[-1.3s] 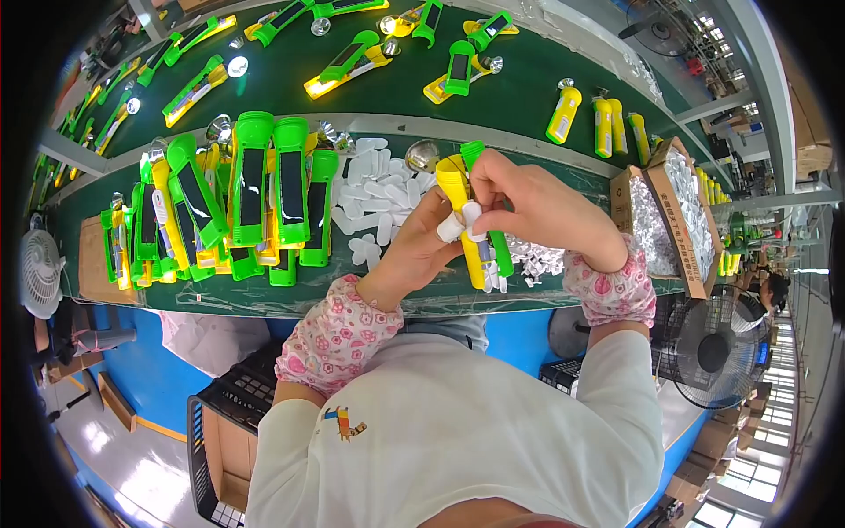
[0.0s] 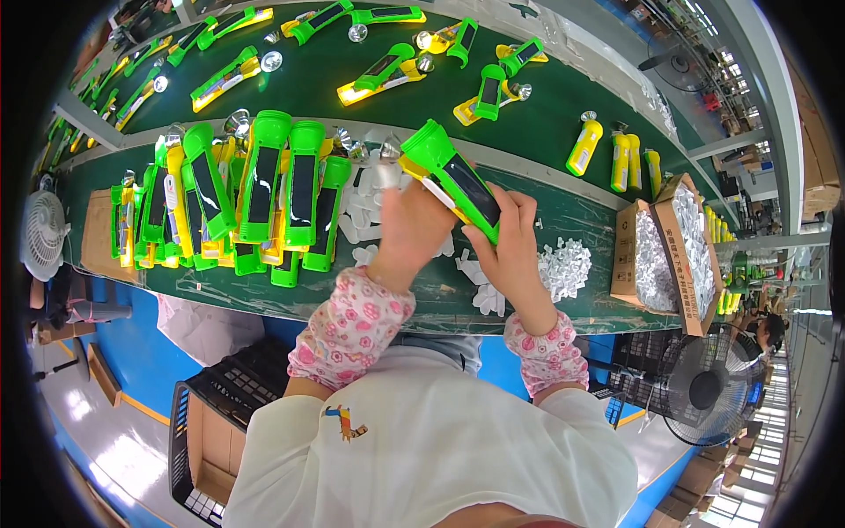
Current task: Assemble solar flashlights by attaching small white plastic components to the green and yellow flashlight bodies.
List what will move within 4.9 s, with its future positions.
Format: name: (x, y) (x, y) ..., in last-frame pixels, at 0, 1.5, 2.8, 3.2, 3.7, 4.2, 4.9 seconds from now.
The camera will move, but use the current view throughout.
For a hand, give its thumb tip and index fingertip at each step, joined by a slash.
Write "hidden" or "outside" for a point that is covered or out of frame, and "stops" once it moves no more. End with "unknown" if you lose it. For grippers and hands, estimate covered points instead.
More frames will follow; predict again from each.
green and yellow solar flashlight: (452, 181) (437, 182) (472, 200) (470, 206) (550, 117) (599, 142) (599, 142)
green and yellow solar flashlight: (487, 95) (487, 95) (487, 95) (487, 95) (487, 95) (568, 111) (489, 141)
left hand: (405, 165)/(441, 156) (441, 176)/(441, 166) (461, 203)/(458, 174) (470, 217)/(459, 183) (540, 105)/(530, 99) (537, 134)/(529, 105) (461, 119)/(477, 125)
right hand: (469, 228)/(493, 185) (456, 232)/(463, 191) (482, 204)/(487, 194) (482, 201)/(488, 190) (533, 141)/(542, 118) (539, 127)/(535, 119) (439, 228)/(445, 212)

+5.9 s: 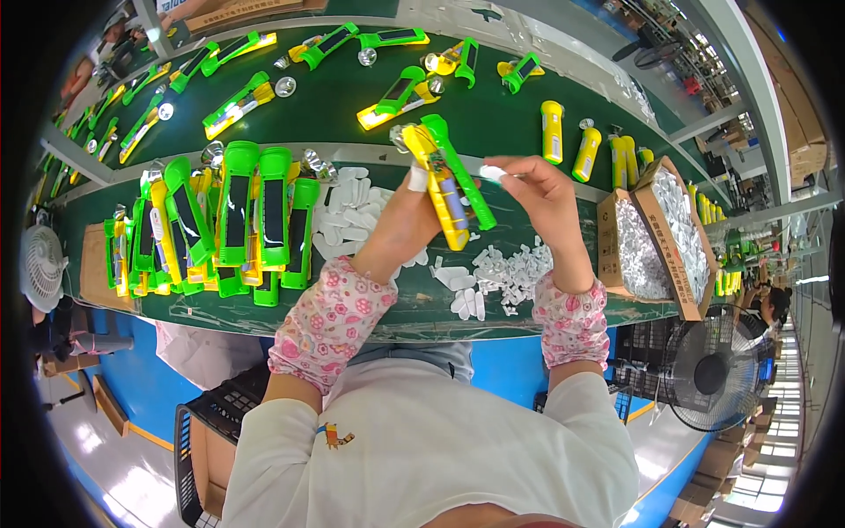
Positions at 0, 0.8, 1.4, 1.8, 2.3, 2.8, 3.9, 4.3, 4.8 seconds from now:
green and yellow solar flashlight: (446, 181) (421, 162) (412, 162) (431, 171) (365, 161) (391, 165) (454, 188) (393, 70) (414, 56)
green and yellow solar flashlight: (520, 71) (520, 71) (520, 71) (520, 71) (520, 71) (520, 71) (520, 71) (520, 71) (568, 57)
left hand: (415, 160)/(452, 156) (405, 157)/(434, 141) (401, 156)/(422, 146) (406, 148)/(420, 150) (353, 137)/(367, 148) (367, 152)/(394, 153) (438, 182)/(435, 166) (371, 71)/(374, 73) (415, 97)/(403, 87)
right hand: (505, 177)/(502, 170) (468, 191)/(485, 151) (452, 206)/(451, 166) (433, 229)/(433, 185) (472, 224)/(468, 210) (426, 217)/(429, 208) (443, 171)/(469, 136) (562, 83)/(557, 64) (557, 105)/(562, 84)

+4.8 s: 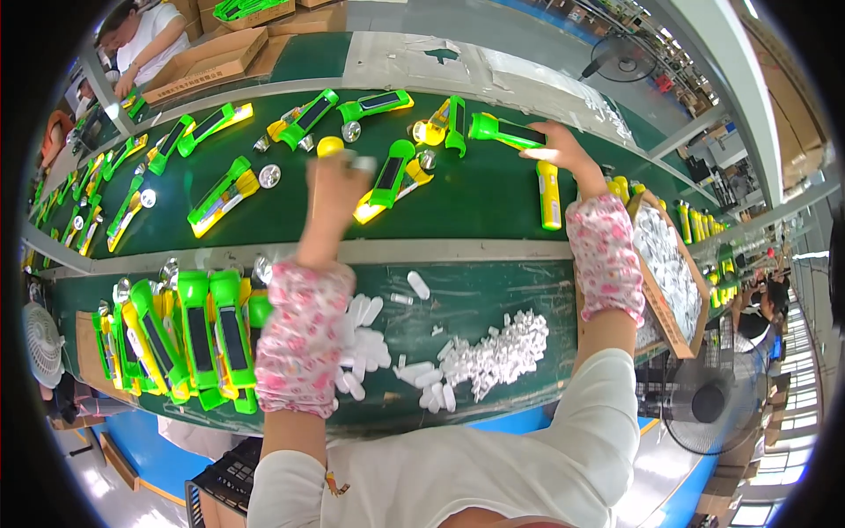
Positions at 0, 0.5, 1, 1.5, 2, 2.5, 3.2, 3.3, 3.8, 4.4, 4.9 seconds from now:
green and yellow solar flashlight: (331, 158) (264, 286) stops
green and yellow solar flashlight: (512, 135) (369, 256) (329, 275) (366, 306) (380, 347) (397, 347) (377, 319) (374, 319) (378, 309) (366, 313) (353, 311)
white oval plastic cover: (419, 285) (408, 284) (395, 282) (377, 280) (389, 305) (401, 330) hidden hidden hidden hidden hidden
left hand: (359, 178)/(347, 166) (361, 228)/(384, 223) (323, 264)/(346, 237) (333, 277)/(372, 252) (362, 316)/(390, 272) (392, 329)/(400, 289) (331, 284)/(362, 246) (304, 266)/(335, 233) (359, 280)/(369, 262) (351, 278)/(362, 265) (354, 284)/(361, 265)
right hand: (521, 153)/(524, 126) (407, 274)/(418, 236) (426, 280)/(428, 271) (396, 293)/(377, 275) (398, 331)/(383, 330) (405, 332)/(415, 310) (414, 348)/(427, 280) (410, 342)/(423, 284) (421, 317)/(423, 281) (407, 321)/(408, 293) (392, 329)/(388, 290)

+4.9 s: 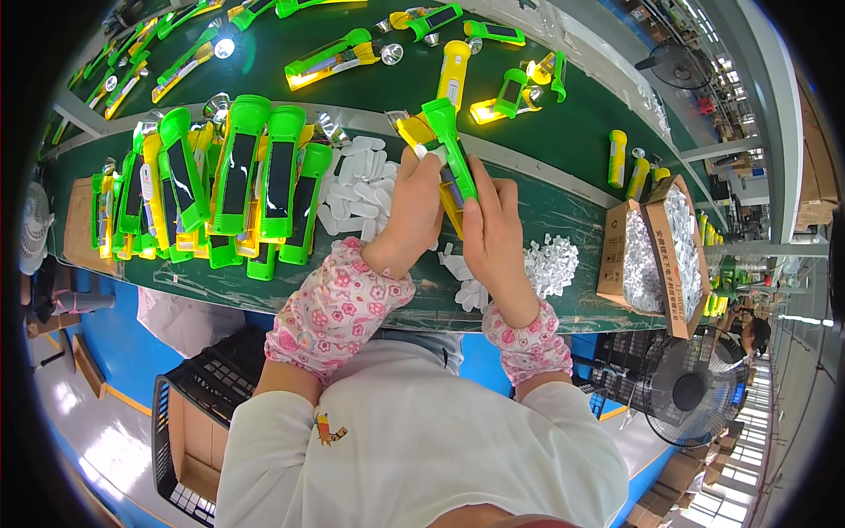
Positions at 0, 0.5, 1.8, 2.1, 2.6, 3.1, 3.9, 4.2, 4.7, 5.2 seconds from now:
green and yellow solar flashlight: (446, 165) (430, 158) (465, 187) (464, 195) (574, 122) (591, 136) (617, 157) stops
green and yellow solar flashlight: (507, 96) (507, 96) (507, 96) (507, 96) (540, 101) (537, 111) (113, 202) (116, 194) stops
green and yellow solar flashlight: (552, 74) (552, 74) (552, 74) (552, 74) (552, 74) (575, 71) (540, 99) outside (457, 186) (458, 173)
left hand: (438, 150)/(446, 138) (424, 131)/(437, 128) (463, 185)/(461, 158) (467, 199)/(460, 164) (565, 115)/(553, 94) (522, 148)/(508, 119) (129, 208)/(116, 189) (132, 226)/(137, 198) (348, 143)/(377, 119) (343, 165)/(403, 145)
right hand: (465, 202)/(476, 162) (446, 219)/(454, 171) (479, 186)/(486, 174) (478, 185)/(489, 169) (568, 148)/(582, 134) (582, 82)/(577, 65) (572, 154)/(580, 138) (500, 162)/(511, 135) (472, 222)/(505, 179) (464, 214)/(502, 175)

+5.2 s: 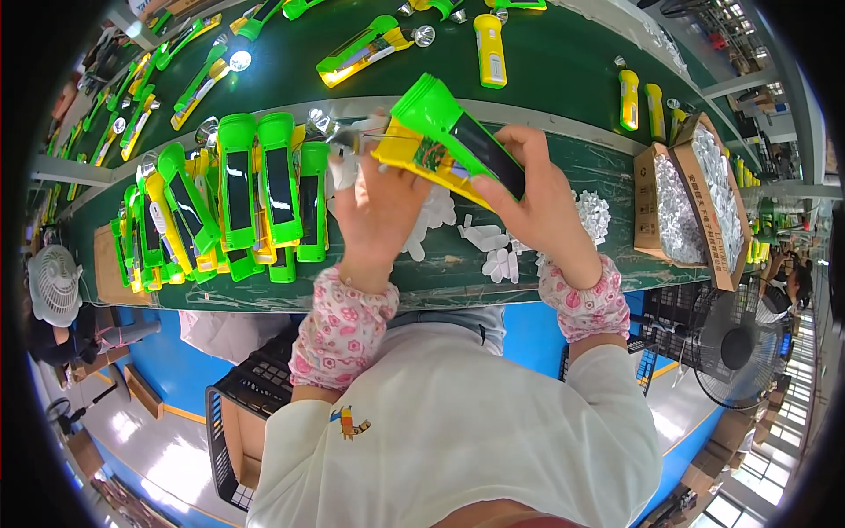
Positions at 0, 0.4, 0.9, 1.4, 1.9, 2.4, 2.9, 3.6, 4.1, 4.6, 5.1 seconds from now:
green and yellow solar flashlight: (452, 143) (372, 118) (385, 144) (462, 151) (451, 148) (444, 134) (418, 131) (408, 143) (484, 170) (471, 183) (495, 155)
white oval plastic cover: hidden hidden (470, 177) (457, 136) (458, 151) hidden hidden hidden hidden hidden hidden
left hand: (334, 158)/(393, 125) (333, 111)/(384, 98) (348, 131)/(402, 117) (428, 127)/(464, 109) (459, 158)/(446, 116) (413, 121)/(428, 112) (424, 123)/(441, 118) (366, 112)/(405, 120) (462, 153)/(477, 142) (471, 176)/(463, 152) (476, 126)/(492, 125)
right hand: (469, 184)/(504, 136) (465, 158)/(454, 137) (478, 181)/(478, 171) (475, 146)/(466, 113) (476, 168)/(465, 122) (480, 168)/(477, 127) (458, 177)/(451, 130) (564, 192)/(576, 186) (515, 164)/(514, 154) (478, 161)/(503, 133) (475, 201)/(488, 137)

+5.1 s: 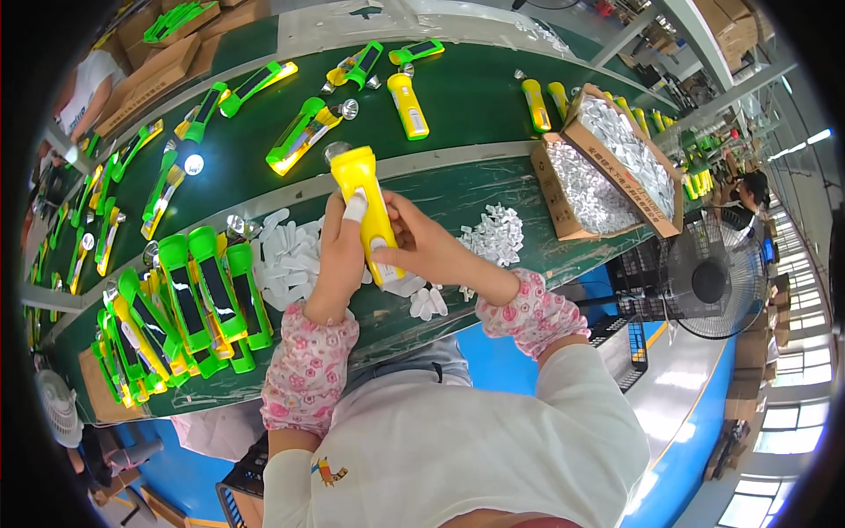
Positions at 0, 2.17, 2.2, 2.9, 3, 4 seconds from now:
green and yellow solar flashlight: (368, 215) (487, 116) stops
green and yellow solar flashlight: (417, 53) (329, 183) (329, 185) (350, 217) (369, 212) (404, 242)
white oval plastic cover: hidden hidden hidden (410, 196) (386, 214) (382, 247)
left hand: (357, 193)/(374, 186) (286, 183)/(304, 169) (287, 185)/(304, 171) (288, 222)/(321, 192) (308, 216)/(344, 192) (367, 235)/(382, 211)
right hand: (378, 258)/(375, 198) (349, 233)/(363, 187) (354, 233)/(366, 189) (412, 207)/(402, 196) (395, 207)/(383, 199) (382, 256)/(363, 210)

